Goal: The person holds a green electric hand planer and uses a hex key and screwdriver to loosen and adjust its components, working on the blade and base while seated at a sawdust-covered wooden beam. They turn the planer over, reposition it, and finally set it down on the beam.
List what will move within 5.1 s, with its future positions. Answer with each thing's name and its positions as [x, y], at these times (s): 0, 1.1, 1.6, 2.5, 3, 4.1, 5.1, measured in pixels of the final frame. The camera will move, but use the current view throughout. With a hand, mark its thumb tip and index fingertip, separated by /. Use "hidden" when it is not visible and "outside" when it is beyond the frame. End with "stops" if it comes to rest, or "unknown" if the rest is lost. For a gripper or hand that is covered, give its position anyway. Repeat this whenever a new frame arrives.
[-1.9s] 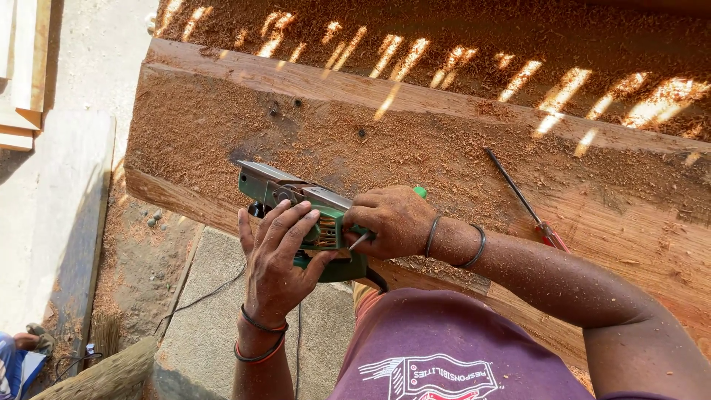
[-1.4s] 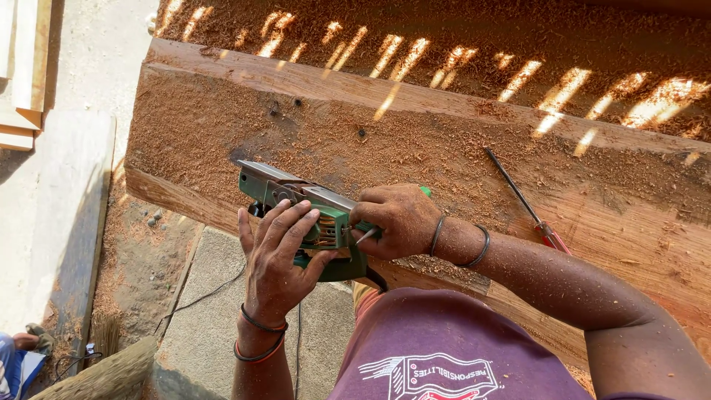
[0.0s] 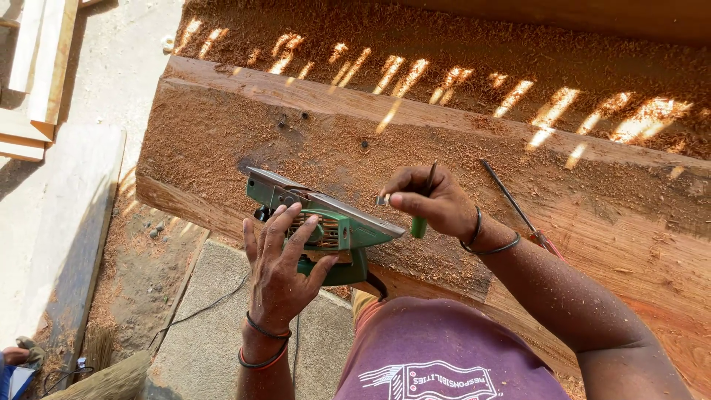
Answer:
green-handled screwdriver: [423, 207] [375, 121] [364, 114] [439, 165] [458, 197] stops
small metal screw: [382, 200] [336, 131] [343, 124] stops
left hand: [337, 259]/[315, 218] [345, 291]/[289, 250] [342, 281]/[297, 244] [352, 282]/[340, 260] [357, 276]/[346, 260] [364, 277]/[357, 261] [291, 261]/[295, 263]
right hand: [396, 203]/[387, 202] [332, 128]/[337, 126] [333, 126]/[339, 123] [429, 189]/[446, 147] [543, 216]/[597, 178] [635, 250]/[678, 247] [621, 225]/[697, 222]

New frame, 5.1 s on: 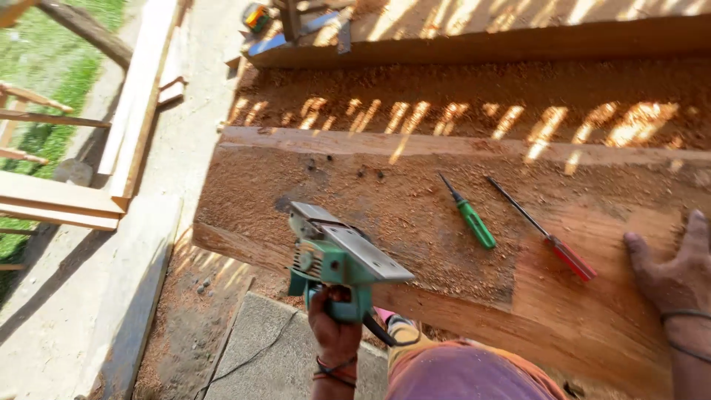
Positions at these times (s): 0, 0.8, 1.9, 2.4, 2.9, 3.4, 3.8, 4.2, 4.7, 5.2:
green electric hand planer: [336, 258] [427, 263] [422, 261] [416, 243] [421, 242] [418, 239] [418, 239] [399, 229] [422, 232] [425, 233]
left hand: [324, 292]/[327, 294] [378, 285]/[406, 272] [381, 286]/[397, 288] [384, 272]/[384, 280] [385, 268]/[389, 273] [383, 268]/[384, 276] [381, 266]/[381, 274] [362, 252]/[363, 260] [407, 247]/[400, 242] [439, 241]/[431, 239]
right hand: [630, 237]/[698, 223] [622, 229]/[691, 207] [617, 226]/[683, 203] [624, 237]/[688, 214] [621, 239]/[688, 214] [625, 239]/[689, 217] [623, 241]/[688, 220] [622, 238]/[688, 216] [631, 229]/[698, 201] [635, 229]/[701, 202]

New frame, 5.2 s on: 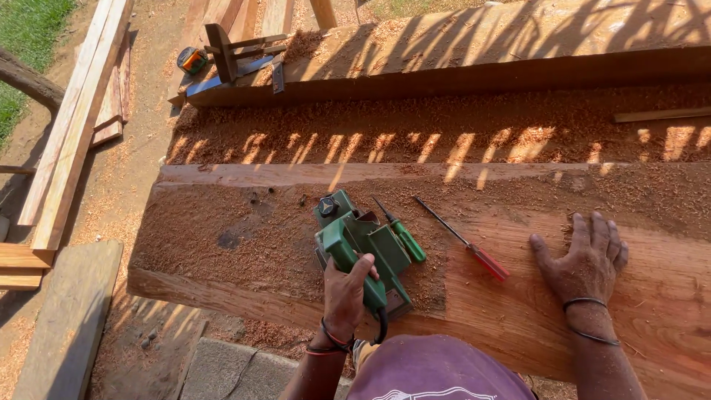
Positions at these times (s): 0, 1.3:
green electric hand planer: [355, 250] [349, 264]
left hand: [368, 257]/[362, 256] [329, 345]/[321, 328]
right hand: [534, 240]/[579, 215] [356, 289]/[372, 253]

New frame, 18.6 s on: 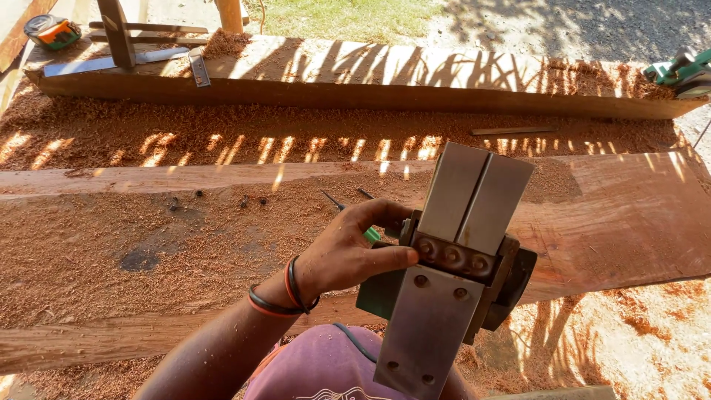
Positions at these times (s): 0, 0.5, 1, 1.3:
green electric hand planer: [447, 272] [435, 271] [403, 250] [335, 296]
left hand: [412, 257]/[414, 223] [390, 245]/[405, 219] [268, 316]/[269, 305] [280, 377]/[263, 357]

